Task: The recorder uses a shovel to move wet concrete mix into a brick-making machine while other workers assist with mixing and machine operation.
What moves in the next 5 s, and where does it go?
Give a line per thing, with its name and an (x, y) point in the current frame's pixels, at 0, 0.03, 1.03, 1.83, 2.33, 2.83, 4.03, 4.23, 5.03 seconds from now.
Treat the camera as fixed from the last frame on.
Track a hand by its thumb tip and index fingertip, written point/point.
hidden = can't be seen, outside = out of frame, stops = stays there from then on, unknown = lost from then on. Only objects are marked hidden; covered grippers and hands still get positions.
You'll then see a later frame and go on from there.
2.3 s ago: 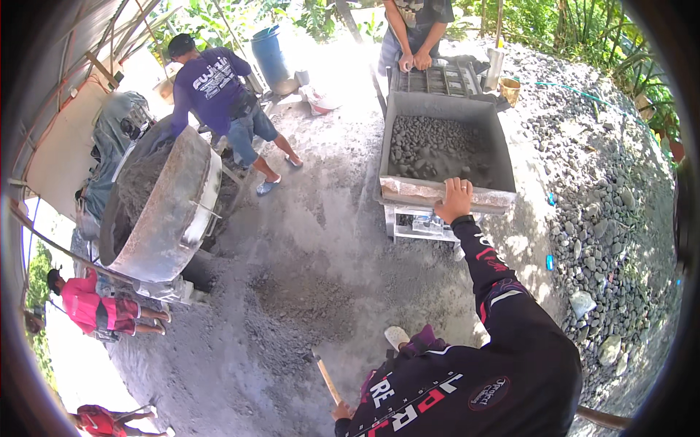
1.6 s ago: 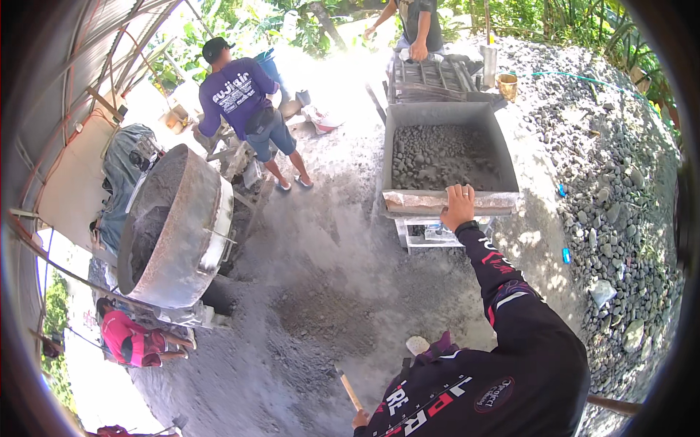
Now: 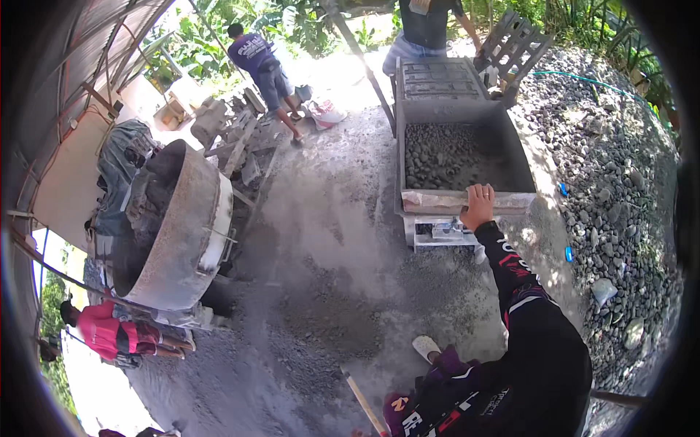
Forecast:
shovel with wooden shaft and red D-grip: (363, 402) (363, 405) (377, 398) (378, 412) (293, 315) (365, 371) (364, 351) stops
left hand: (381, 415)/(374, 413) (382, 420)/(375, 419) outside outside outside outside (387, 424)/(392, 420) outside/(380, 436) (338, 435)/(331, 434)
right hand: (469, 207)/(470, 191) (469, 208)/(470, 192) (354, 387)/(364, 385) (358, 395)/(361, 395) (295, 260)/(302, 266) (369, 318)/(377, 322) (365, 353)/(368, 353) (353, 352)/(356, 353) (396, 296)/(402, 300)

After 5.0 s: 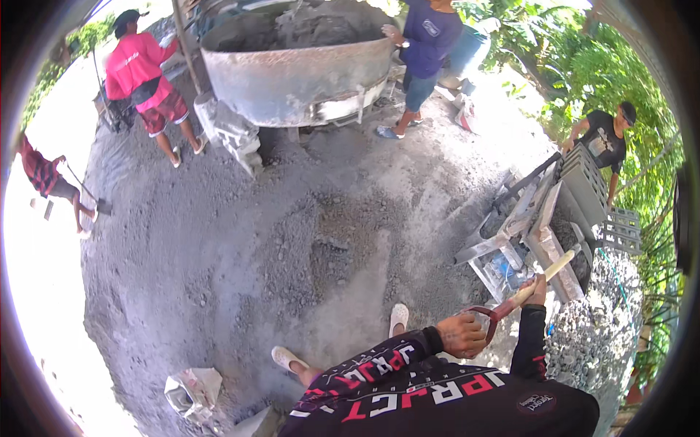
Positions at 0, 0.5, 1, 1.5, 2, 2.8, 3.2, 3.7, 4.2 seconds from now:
shovel with wooden shaft and red D-grip: (536, 286) (290, 316) (237, 347) (294, 291) (354, 273) (502, 274) (291, 308) (282, 329) (348, 269)
left hand: (475, 347)/(473, 342) (212, 360)/(215, 362) (153, 387)/(168, 392) (225, 346)/(231, 350) (216, 324)/(224, 335) (410, 365)/(399, 359) (207, 348)/(207, 349) (209, 373)/(219, 382) (284, 324)/(292, 330)
right hand: (541, 271)/(538, 276) (337, 272)/(337, 278) (236, 337)/(237, 340) (297, 280)/(299, 282) (360, 254)/(362, 258) (479, 280)/(473, 281) (301, 298)/(300, 305) (277, 323)/(278, 326) (341, 267)/(343, 270)

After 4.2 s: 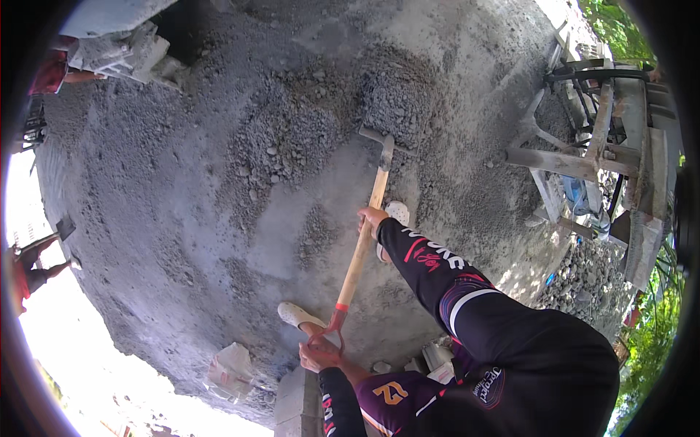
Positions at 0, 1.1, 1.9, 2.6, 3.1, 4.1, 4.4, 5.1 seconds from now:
shovel with wooden shaft and red D-grip: (370, 219) hidden (190, 329) (279, 189) hidden (418, 313) (323, 355) (451, 117)
left hand: (298, 345)/(311, 346) outside (149, 412)/(149, 410) (183, 298)/(181, 297) unknown
right hand: (357, 212)/(361, 217) (637, 368)/(628, 365) (186, 321)/(189, 325) (292, 159)/(294, 163) unknown

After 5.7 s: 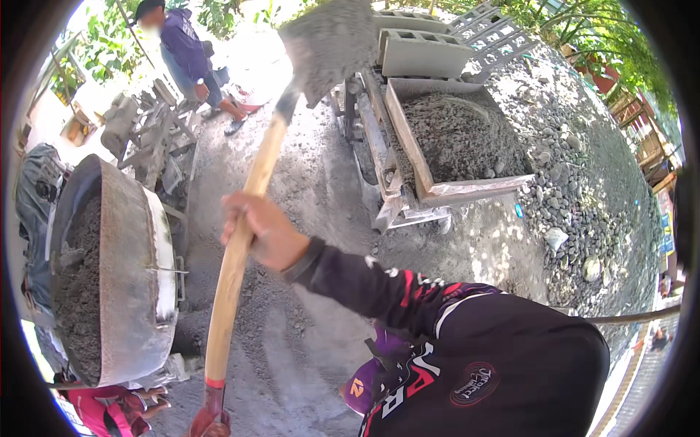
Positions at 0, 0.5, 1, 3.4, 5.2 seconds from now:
shovel with wooden shaft and red D-grip: (247, 208) (397, 313) (320, 406) (274, 427) (305, 199)
left hand: (207, 418)/(209, 410) (359, 419)/(355, 419) outside outside (221, 293)/(218, 286)
right hand: (237, 200)/(237, 205) (386, 298)/(386, 300) (314, 391)/(318, 393) (276, 419)/(279, 422) (290, 175)/(291, 182)

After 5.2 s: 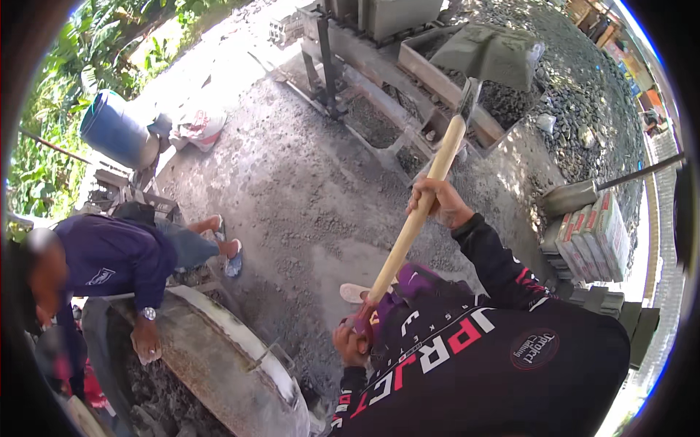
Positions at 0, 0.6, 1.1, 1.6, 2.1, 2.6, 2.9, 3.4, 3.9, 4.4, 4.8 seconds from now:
shovel with wooden shaft and red D-grip: (429, 194) (318, 200) (321, 91) (323, 114) (341, 157) (333, 233) (291, 206) (573, 171) (499, 412) outside outside
left hand: (369, 337)/(365, 334) (301, 291)/(292, 292) (306, 48)/(297, 55) (280, 109)/(285, 112) (297, 191)/(303, 191) (290, 358)/(290, 357) outside (582, 330)/(594, 326) outside unknown
right hand: (418, 178)/(418, 185) (315, 192)/(318, 195) (331, 114)/(333, 115) (343, 115)/(344, 116) (354, 143)/(355, 145) (319, 246)/(322, 250) (267, 232)/(266, 241) (521, 116)/(520, 120) (473, 366)/(478, 363) outside outside

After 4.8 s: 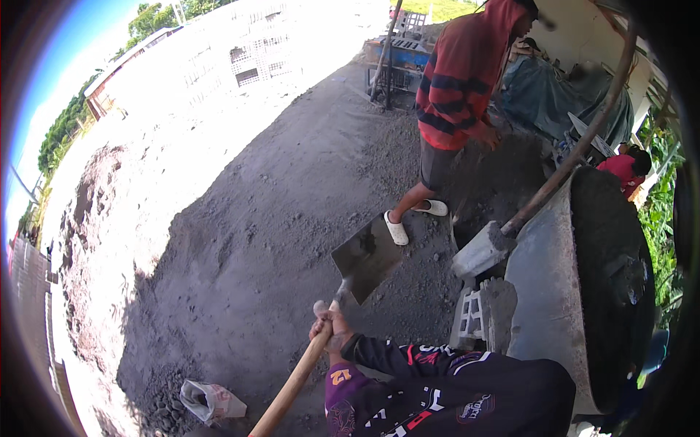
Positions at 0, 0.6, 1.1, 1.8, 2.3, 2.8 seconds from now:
shovel with wooden shaft and red D-grip: (315, 347) (287, 217) (383, 157) (362, 176) (316, 257) (325, 420)
left hand: (371, 342)/(345, 337) (215, 247)/(215, 258) (337, 164)/(339, 169) (309, 198)/(315, 203) (284, 328)/(296, 328) outside
right hand: (319, 313)/(324, 320) (281, 205)/(285, 208) (395, 156)/(397, 157) (375, 173)/(380, 173) (286, 245)/(291, 240) (276, 397)/(279, 394)

